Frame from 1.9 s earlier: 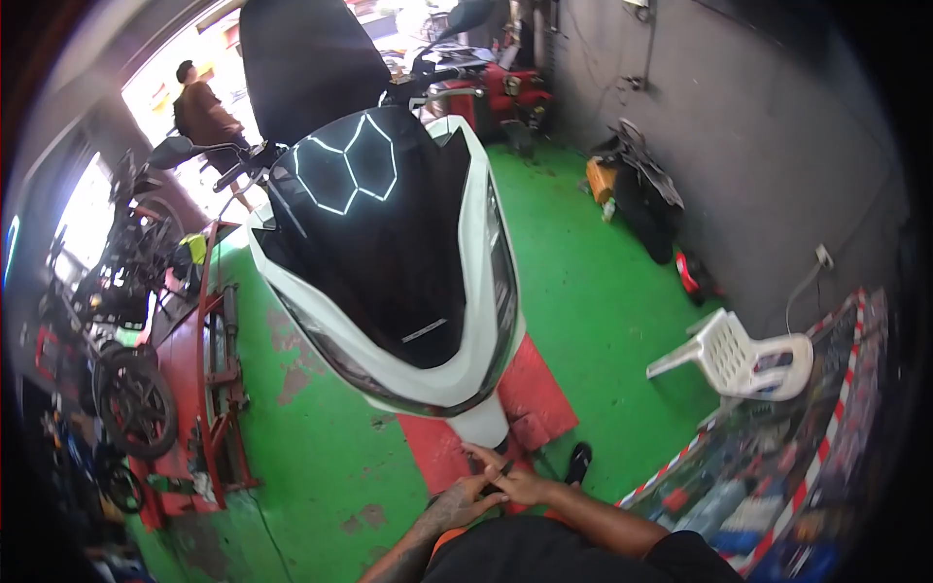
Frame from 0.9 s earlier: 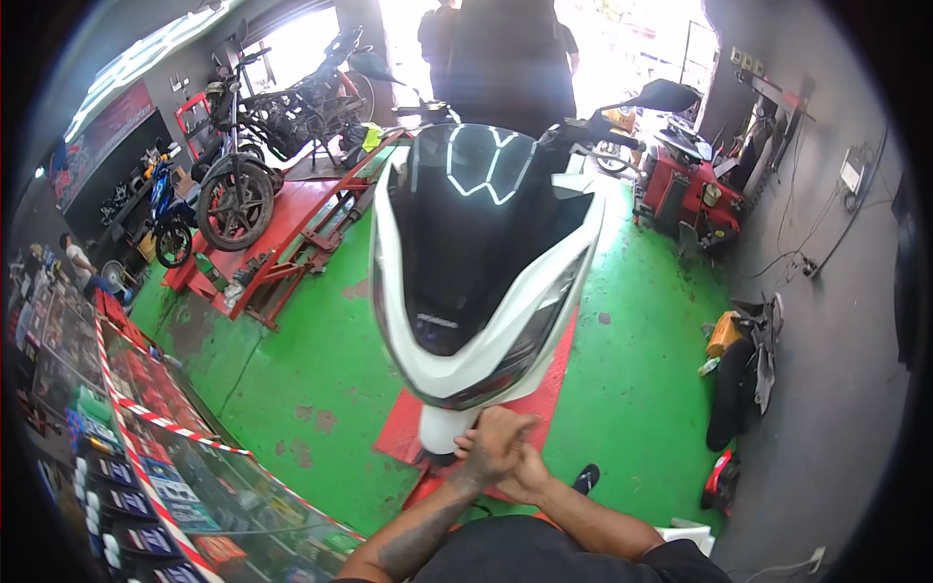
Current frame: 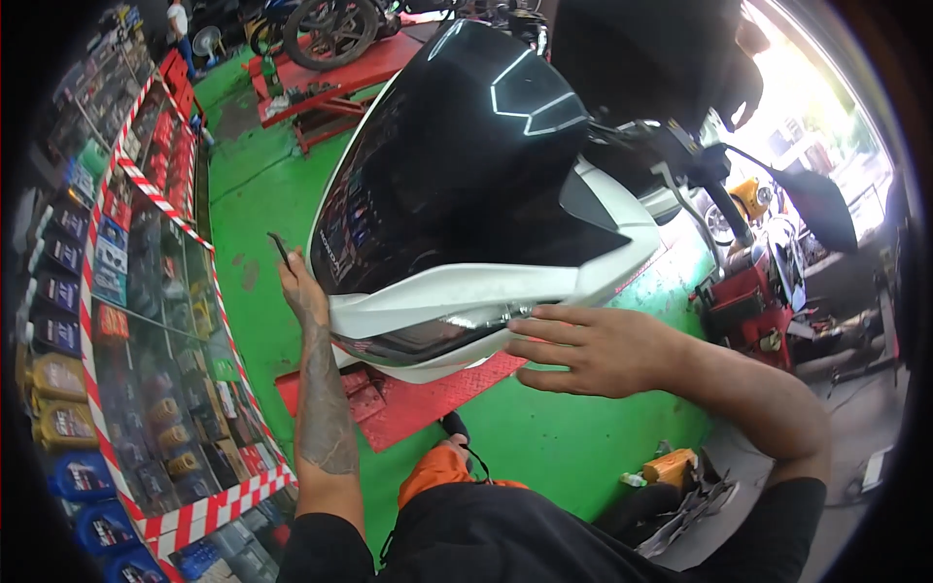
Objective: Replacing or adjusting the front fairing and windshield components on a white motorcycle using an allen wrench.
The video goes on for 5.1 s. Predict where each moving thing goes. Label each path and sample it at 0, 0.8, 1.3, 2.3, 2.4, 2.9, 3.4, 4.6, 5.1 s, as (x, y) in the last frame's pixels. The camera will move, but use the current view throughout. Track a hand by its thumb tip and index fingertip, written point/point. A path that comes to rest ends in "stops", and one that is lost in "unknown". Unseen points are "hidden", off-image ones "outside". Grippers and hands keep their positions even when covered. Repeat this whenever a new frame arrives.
black plastic pry tool: (283, 254) (279, 266) (277, 273) (278, 280) (273, 279) (279, 270) (279, 272) (281, 275) (273, 288)
left hand: (291, 257)/(292, 251) (287, 268)/(295, 260) (288, 274)/(298, 270) (289, 282)/(299, 279) (286, 282)/(296, 279) (289, 272)/(297, 265) (290, 273)/(299, 268) (290, 278)/(300, 276) (283, 284)/(293, 280)
right hand: (557, 382)/(530, 370) (583, 360)/(539, 359) (515, 378)/(467, 380) (513, 366)/(465, 351) (506, 367)/(457, 350) (504, 362)/(473, 354) (492, 358)/(455, 350) (579, 358)/(539, 358) (493, 397)/(448, 391)

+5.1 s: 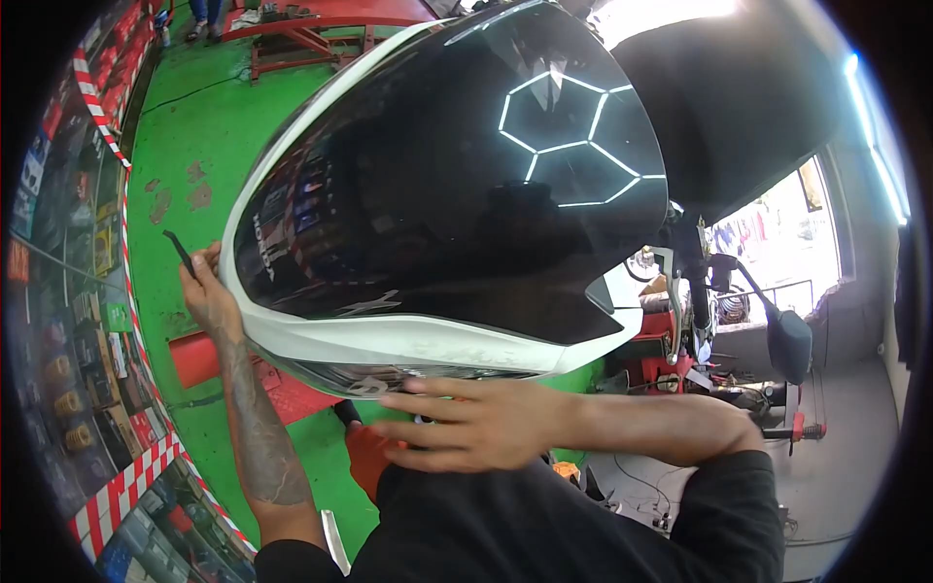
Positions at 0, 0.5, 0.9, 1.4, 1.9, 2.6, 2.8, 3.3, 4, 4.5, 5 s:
black plastic pry tool: (182, 255) (177, 250) (165, 255) (184, 244) (186, 253) (179, 247) (177, 251) (174, 250) (181, 242) (191, 270) (204, 240)
left hand: (195, 253)/(207, 247) (190, 253)/(202, 246) (183, 250)/(194, 243) (194, 247)/(205, 240) (197, 253)/(209, 246) (190, 249)/(201, 242) (192, 250)/(202, 244) (188, 251)/(199, 245) (196, 249)/(207, 245) (197, 274)/(209, 267) (209, 247)/(223, 250)
right hand: (448, 459)/(400, 450) (377, 447)/(335, 437) (442, 430)/(414, 400) (468, 431)/(424, 407) (474, 453)/(412, 438) (468, 456)/(414, 437) (362, 429)/(315, 406) (403, 429)/(360, 398) (461, 426)/(418, 393) (443, 419)/(392, 397) (433, 398)/(390, 374)

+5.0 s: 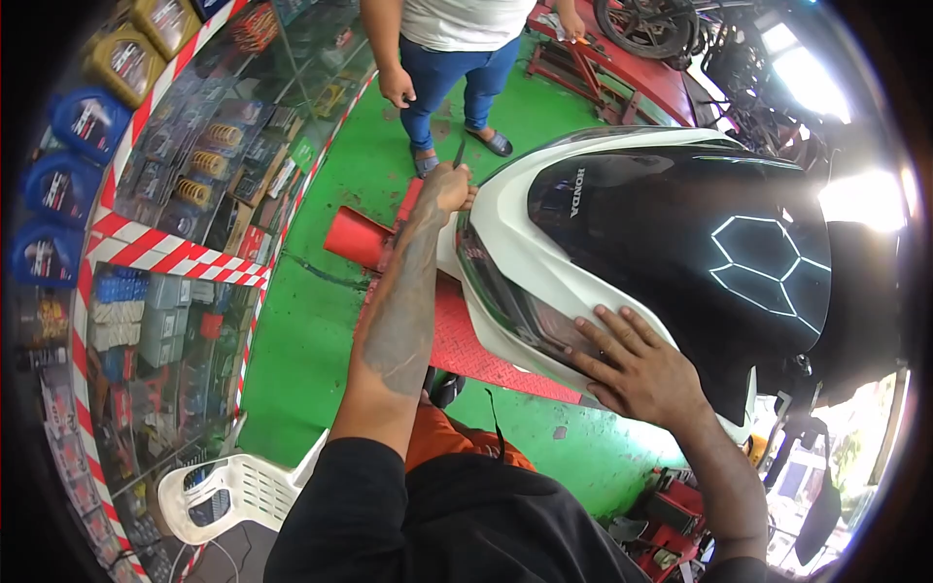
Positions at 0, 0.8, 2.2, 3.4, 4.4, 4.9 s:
black plastic pry tool: (459, 154) (409, 194) hidden (461, 37) (654, 80) (688, 96)
left hand: (461, 163)/(467, 174) (412, 204)/(419, 214) (344, 216)/(349, 225) (455, 44)/(465, 61) (661, 67)/(662, 85) (671, 88)/(680, 106)
right hand: (589, 389)/(571, 349) (581, 362)/(576, 338) (336, 218)/(363, 210) (497, 17)/(511, 38) (631, 89)/(637, 94) (665, 97)/(681, 93)

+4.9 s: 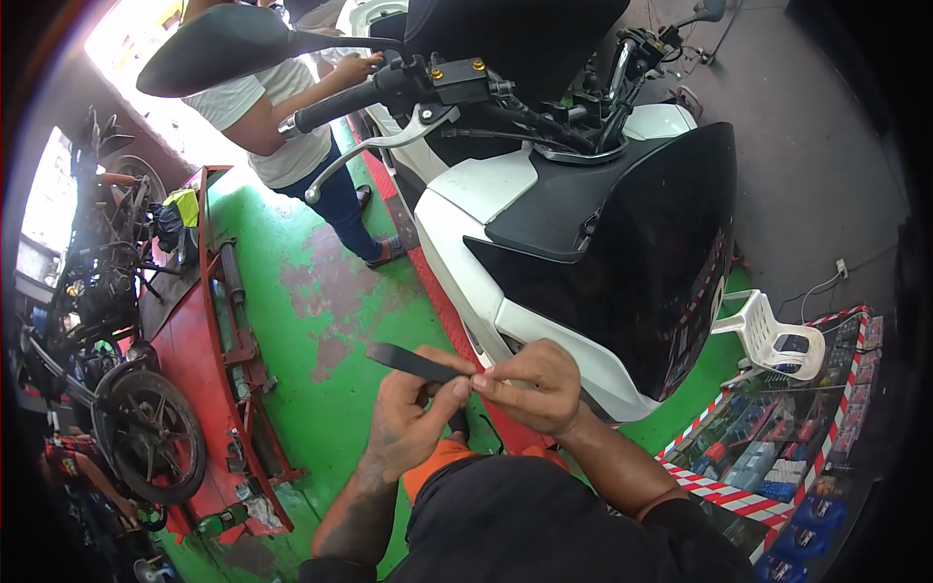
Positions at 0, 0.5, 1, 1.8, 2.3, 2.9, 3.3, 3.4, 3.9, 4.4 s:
black plastic pry tool: (423, 366) (462, 351) (437, 349) (447, 314) (517, 407) (480, 338) (455, 306) (451, 356) (443, 352) (435, 326)
left hand: (471, 396)/(472, 365) (483, 325)/(480, 311) (469, 320)/(462, 311) (457, 324)/(464, 310) (502, 453)/(455, 379) (483, 351)/(468, 346) (457, 309)/(431, 325) (459, 312)/(441, 335) (456, 325)/(447, 343) (447, 323)/(441, 344)
right hand: (486, 391)/(477, 383) (520, 384)/(505, 365) (514, 392)/(501, 371) (523, 394)/(512, 372) (531, 374)/(514, 360) (520, 378)/(508, 350) (577, 429)/(573, 421) (613, 410)/(611, 401) (704, 321)/(721, 297) (691, 320)/(703, 294)

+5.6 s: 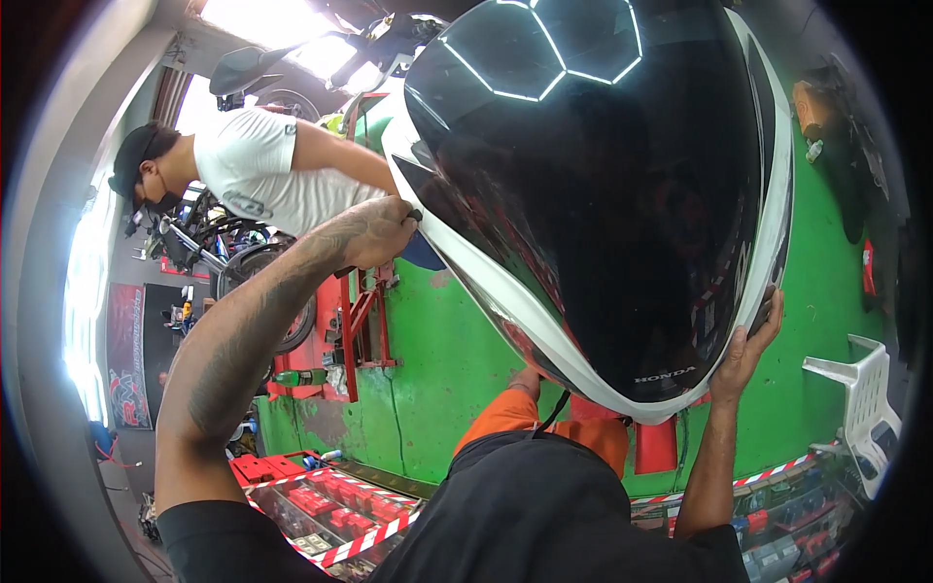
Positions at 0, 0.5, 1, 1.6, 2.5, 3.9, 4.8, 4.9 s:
black plastic pry tool: (413, 217) (415, 213) (436, 340) (399, 298) (427, 273) (429, 280) (406, 290) (401, 281)
left hand: (414, 224)/(404, 236) (416, 222)/(408, 240) (424, 351)/(451, 314) (419, 286)/(411, 265) (443, 261)/(436, 247) (445, 233)/(428, 234) (428, 266)/(432, 249) (419, 270)/(419, 241)
right hand: (744, 328)/(779, 295) (750, 317)/(782, 290) (456, 332)/(431, 314) (438, 291)/(425, 275) (470, 242)/(463, 226) (466, 223)/(443, 211) (454, 222)/(439, 205) (454, 221)/(440, 203)

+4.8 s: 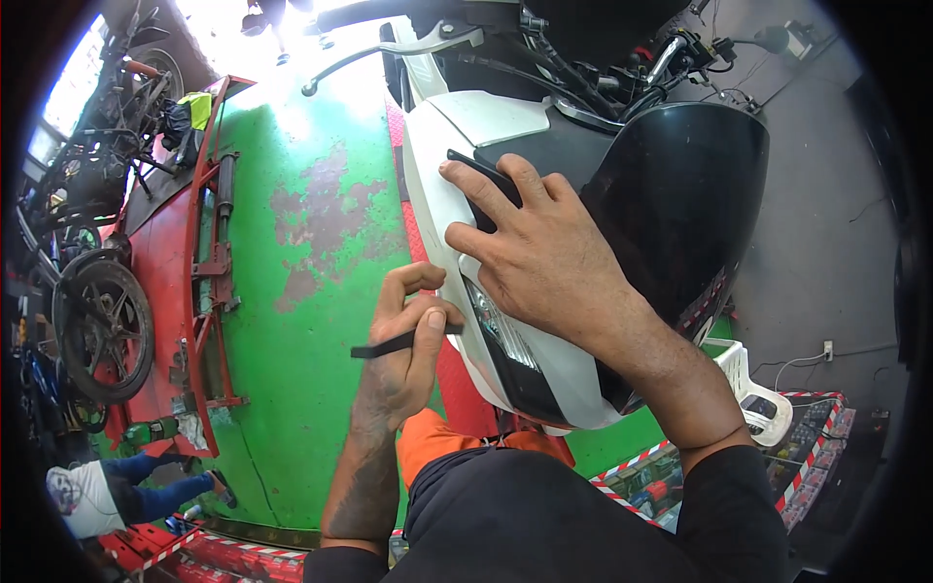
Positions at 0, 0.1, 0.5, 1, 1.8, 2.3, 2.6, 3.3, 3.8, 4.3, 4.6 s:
black plastic pry tool: (405, 341) (399, 328) (424, 287) (434, 264) (442, 269) (446, 272) (443, 258) (437, 265) (438, 258) (433, 261) (430, 262)
left hand: (441, 309)/(448, 286) (428, 314)/(430, 275) (425, 298)/(429, 275) (434, 280)/(417, 282) (455, 278)/(437, 281) (450, 274)/(452, 302) (444, 271)/(418, 287) (432, 277)/(411, 287) (426, 261)/(395, 267) (422, 287)/(409, 285) (422, 259)/(398, 270)
right hand: (488, 257)/(475, 233) (491, 256)/(478, 231) (496, 255)/(478, 232) (485, 251)/(471, 226) (479, 247)/(470, 227) (487, 268)/(474, 229) (501, 326)/(485, 272) (487, 338)/(471, 283) (485, 338)/(470, 283) (480, 341)/(468, 285) (478, 344)/(467, 289)

